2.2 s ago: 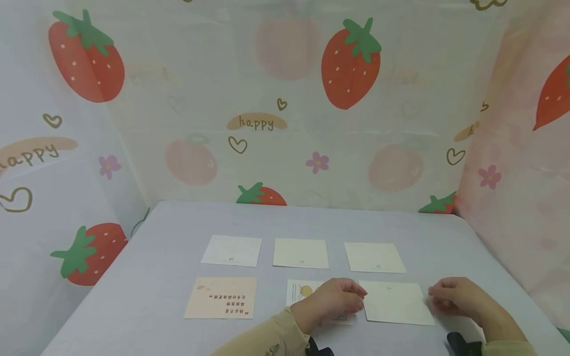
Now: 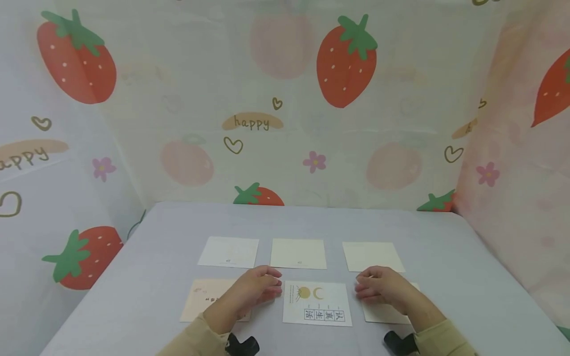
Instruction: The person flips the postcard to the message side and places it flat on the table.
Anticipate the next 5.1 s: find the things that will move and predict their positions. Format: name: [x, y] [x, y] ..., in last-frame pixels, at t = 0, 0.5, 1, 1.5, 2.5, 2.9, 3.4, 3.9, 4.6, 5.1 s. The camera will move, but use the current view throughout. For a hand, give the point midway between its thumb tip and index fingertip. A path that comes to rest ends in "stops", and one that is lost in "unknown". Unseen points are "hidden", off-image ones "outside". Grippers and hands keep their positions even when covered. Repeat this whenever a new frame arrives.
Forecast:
left hand: [277, 273] [276, 278] [277, 275] [279, 275] [275, 273] [275, 274] [276, 274] [277, 274] [282, 279] [282, 284]
right hand: [348, 273] [345, 273] [343, 273] [342, 273] [339, 274] [338, 275] [338, 280] [339, 280] [339, 275] [337, 272]

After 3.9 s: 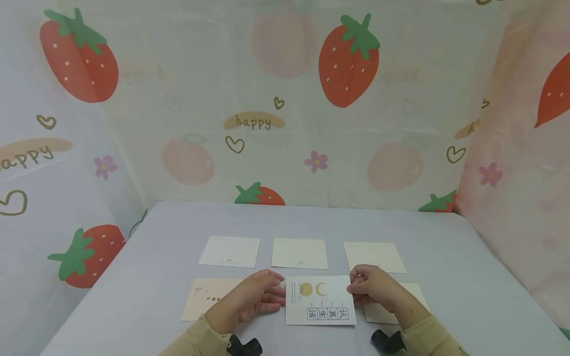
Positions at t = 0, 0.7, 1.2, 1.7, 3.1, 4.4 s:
white postcard with gold moon print: [320, 300] [318, 294] [317, 291] [314, 284] [314, 277] [313, 274]

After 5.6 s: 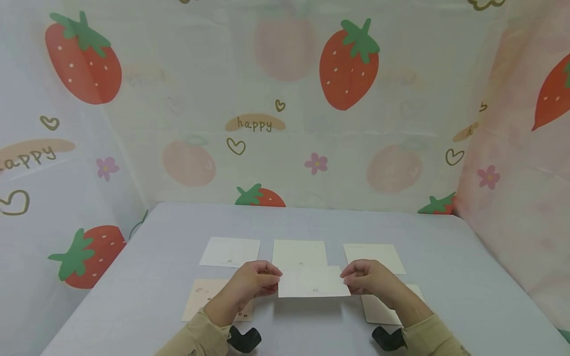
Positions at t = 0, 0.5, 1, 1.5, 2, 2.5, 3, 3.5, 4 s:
white postcard with gold moon print: [312, 281] [311, 283] [311, 283] [308, 286] [305, 292] [304, 295] [303, 297] stops

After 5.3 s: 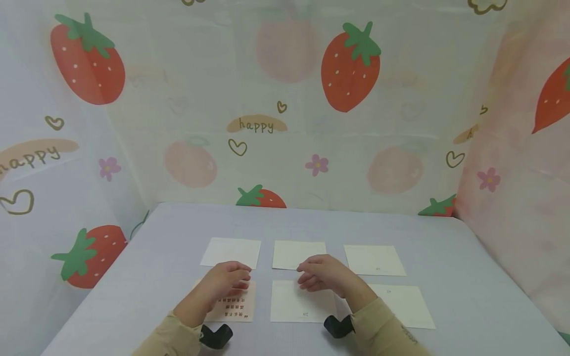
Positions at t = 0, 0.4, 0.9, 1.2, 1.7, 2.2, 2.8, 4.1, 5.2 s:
left hand: [249, 266] [235, 268] [215, 267] [206, 269] [198, 269] [194, 269] [194, 267] [197, 275] [198, 268]
right hand: [295, 263] [283, 263] [263, 269] [259, 272] [257, 276] [253, 278] [258, 275] [257, 276] [254, 283]

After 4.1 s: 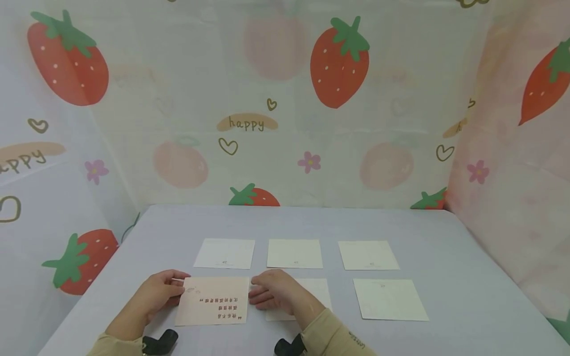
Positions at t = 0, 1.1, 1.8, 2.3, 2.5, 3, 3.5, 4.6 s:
pink postcard with red text: [214, 301] [216, 295] [225, 284] stops

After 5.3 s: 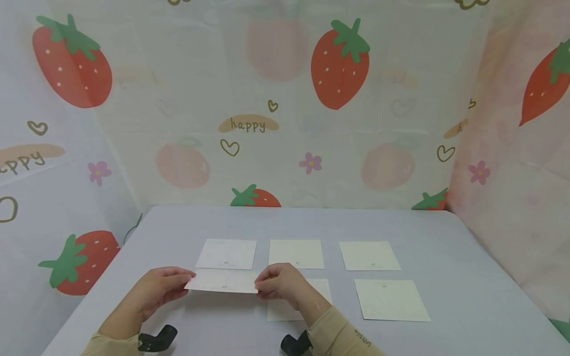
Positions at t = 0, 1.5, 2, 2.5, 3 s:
pink postcard with red text: [224, 282] [223, 284] [218, 288] [216, 292] hidden
left hand: [197, 269] [196, 275] [192, 277] [191, 279] unknown
right hand: [254, 277] [254, 278] [248, 285] [247, 287] unknown

